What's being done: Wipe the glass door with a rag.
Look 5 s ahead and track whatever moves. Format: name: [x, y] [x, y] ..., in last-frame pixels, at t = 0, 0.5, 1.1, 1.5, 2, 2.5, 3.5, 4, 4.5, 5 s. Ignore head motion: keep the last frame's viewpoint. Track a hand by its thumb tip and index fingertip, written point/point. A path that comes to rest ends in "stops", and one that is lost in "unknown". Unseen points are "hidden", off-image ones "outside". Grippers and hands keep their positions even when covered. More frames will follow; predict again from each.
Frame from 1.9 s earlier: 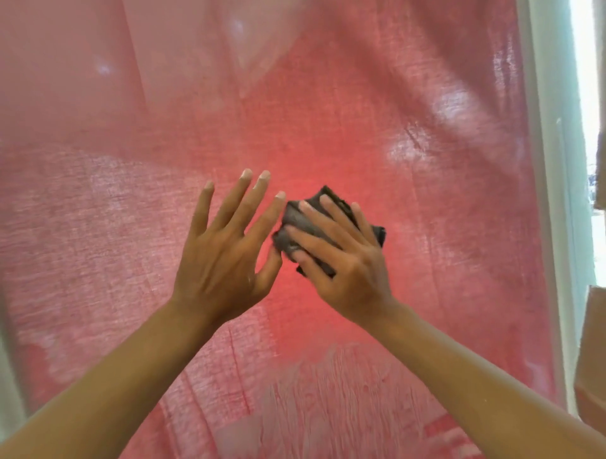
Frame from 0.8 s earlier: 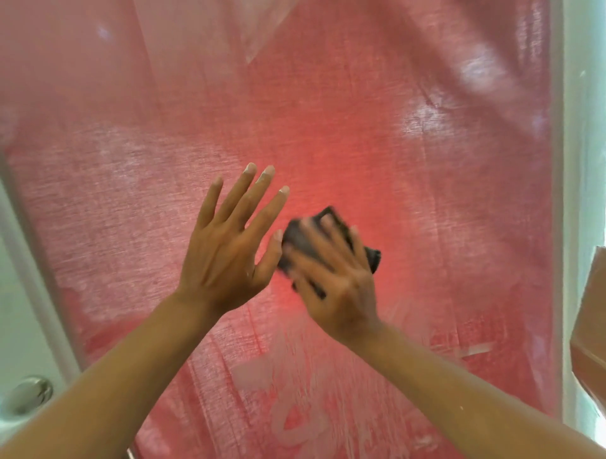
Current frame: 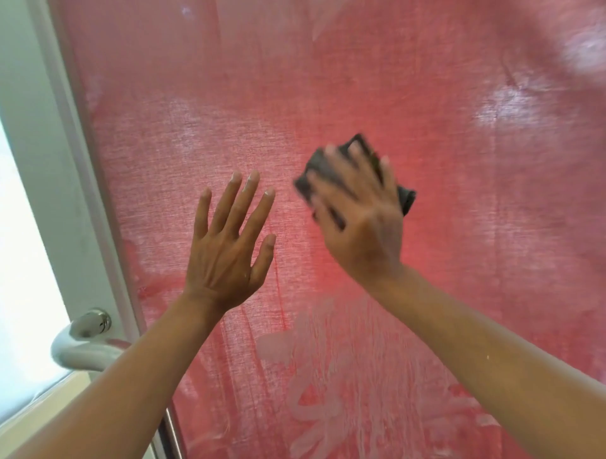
dark gray rag: [348, 182] [341, 255] [413, 293] [370, 320] [385, 318] [381, 297] [333, 288] [314, 323] [296, 346] [317, 307]
left hand: [268, 229]/[264, 185] [268, 229]/[263, 186] [312, 266]/[328, 230] [311, 268]/[326, 231] [311, 268]/[326, 232] [312, 267]/[326, 233] [296, 353]/[258, 301] [292, 369]/[238, 328] [278, 375]/[235, 337] [277, 378]/[235, 339]
right hand: [318, 193]/[313, 174] [317, 264]/[309, 248] [391, 290]/[390, 272] [350, 318]/[344, 303] [366, 316]/[361, 303] [361, 296]/[359, 278] [314, 305]/[305, 298] [295, 339]/[284, 331] [280, 364]/[264, 357] [305, 318]/[295, 311]

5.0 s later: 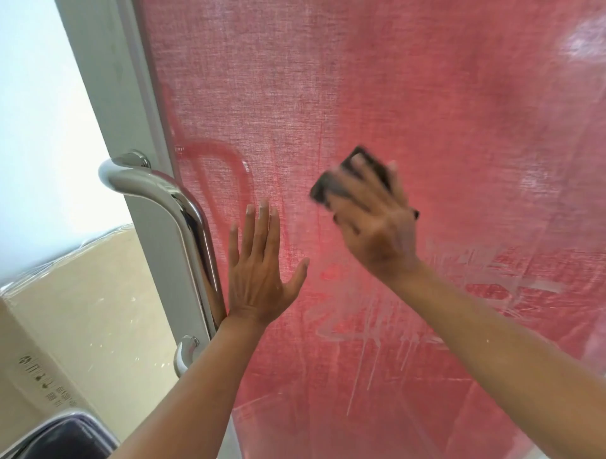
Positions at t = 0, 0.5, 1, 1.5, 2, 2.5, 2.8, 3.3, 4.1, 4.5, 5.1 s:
dark gray rag: [358, 185] [476, 198] [527, 221] [487, 241] [554, 237] [580, 250] [539, 255] [559, 287] [565, 323] [571, 343] [561, 322]
left hand: [304, 252]/[268, 209] [350, 227]/[347, 181] [408, 224]/[424, 188] [423, 233]/[436, 196] [427, 233]/[442, 197] [442, 235]/[464, 204] [451, 239]/[475, 208] [475, 241]/[502, 218] [498, 268]/[525, 253] [520, 281]/[550, 268] [534, 288]/[570, 276]
right hand: [343, 194]/[333, 188] [461, 197]/[461, 182] [511, 214]/[517, 196] [470, 241]/[463, 225] [540, 235]/[541, 220] [563, 245]/[565, 234] [522, 253]/[524, 239] [551, 275]/[561, 266] [569, 315]/[584, 308] [576, 335]/[584, 329] [560, 317]/[587, 307]

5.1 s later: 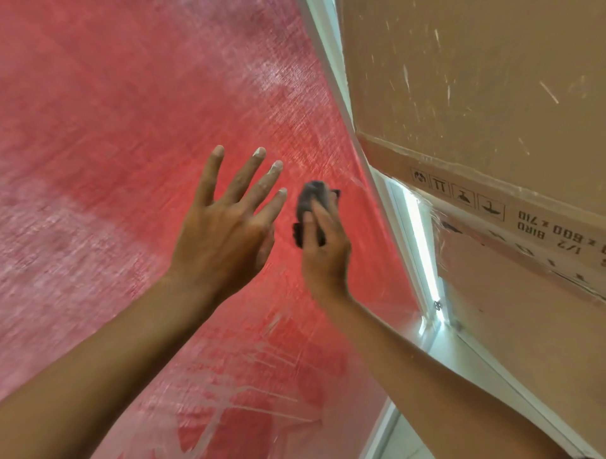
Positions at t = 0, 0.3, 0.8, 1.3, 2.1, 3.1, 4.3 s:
dark gray rag: [314, 213] [359, 216] [328, 211] [261, 227] [232, 140] [136, 241] [148, 289]
left hand: [267, 216]/[274, 179] [268, 216]/[275, 181] [258, 229]/[261, 195] [173, 290]/[164, 237] [116, 307]/[95, 255] [65, 326]/outside [110, 391]/[41, 372]
right hand: [311, 210]/[314, 184] [358, 211]/[359, 201] [321, 207]/[325, 188] [245, 230]/[246, 207] [219, 147]/[222, 123] [124, 254]/[91, 236] [132, 311]/[89, 306]

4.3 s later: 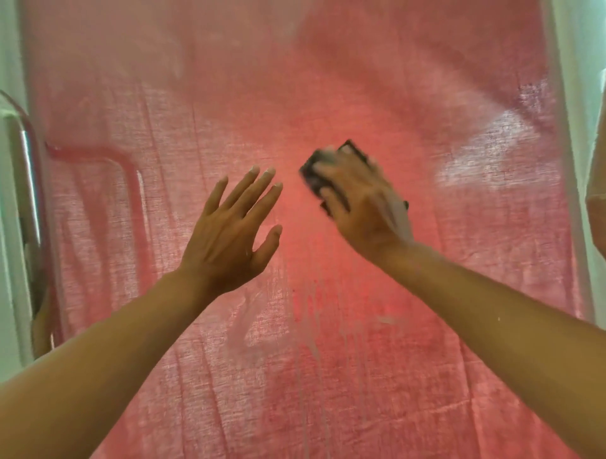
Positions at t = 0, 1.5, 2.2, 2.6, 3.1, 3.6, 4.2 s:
dark gray rag: [346, 180] [301, 136] [269, 126] [252, 132] [269, 145] [258, 144] [238, 147]
left hand: [277, 223]/[273, 181] [235, 171]/[235, 132] [201, 170]/[191, 127] [197, 174]/[188, 131] [195, 180]/[184, 136] [248, 175]/[241, 131] [232, 164]/[244, 135]
right hand: [328, 185]/[319, 163] [279, 146]/[273, 123] [241, 129]/[237, 111] [230, 138]/[225, 140] [249, 162]/[244, 128] [264, 150]/[253, 129] [303, 147]/[296, 112]

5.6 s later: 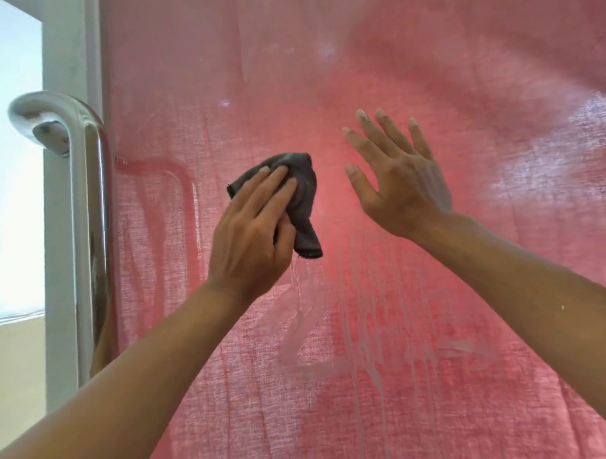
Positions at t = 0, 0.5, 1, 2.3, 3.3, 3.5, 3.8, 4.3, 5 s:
dark gray rag: [280, 199] [293, 193] [280, 222] [326, 292] [228, 291] [266, 326] [273, 348] [258, 344] [267, 321]
left hand: [282, 207]/[285, 179] [302, 208]/[303, 181] [288, 231]/[290, 205] [332, 303]/[343, 280] [247, 297]/[234, 270] [280, 337]/[282, 309] [288, 359]/[289, 330] [271, 353]/[273, 324] [279, 330]/[281, 302]
right hand: [352, 163]/[352, 126] [352, 171]/[347, 135] [378, 235]/[382, 190] [386, 236]/[383, 196] [329, 300]/[328, 256] stops

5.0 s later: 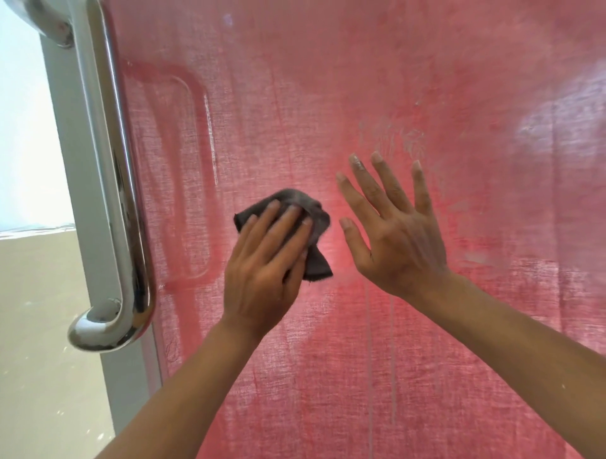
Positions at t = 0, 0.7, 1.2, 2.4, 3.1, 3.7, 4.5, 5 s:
dark gray rag: [286, 230] [359, 193] [364, 122] [433, 93] [438, 74] [490, 120] [526, 103] [525, 136]
left hand: [297, 240]/[299, 213] [366, 204]/[376, 178] [368, 133]/[379, 104] [440, 111]/[460, 86] [451, 92]/[465, 63] [495, 133]/[515, 109] [532, 120]/[554, 95] [526, 154]/[548, 137]
right hand: [349, 213]/[349, 169] [435, 164]/[444, 120] [438, 164]/[445, 118] [484, 136]/[497, 86] [521, 132]/[539, 82] [554, 143]/[586, 89] [565, 146]/[595, 94] [593, 151]/outside

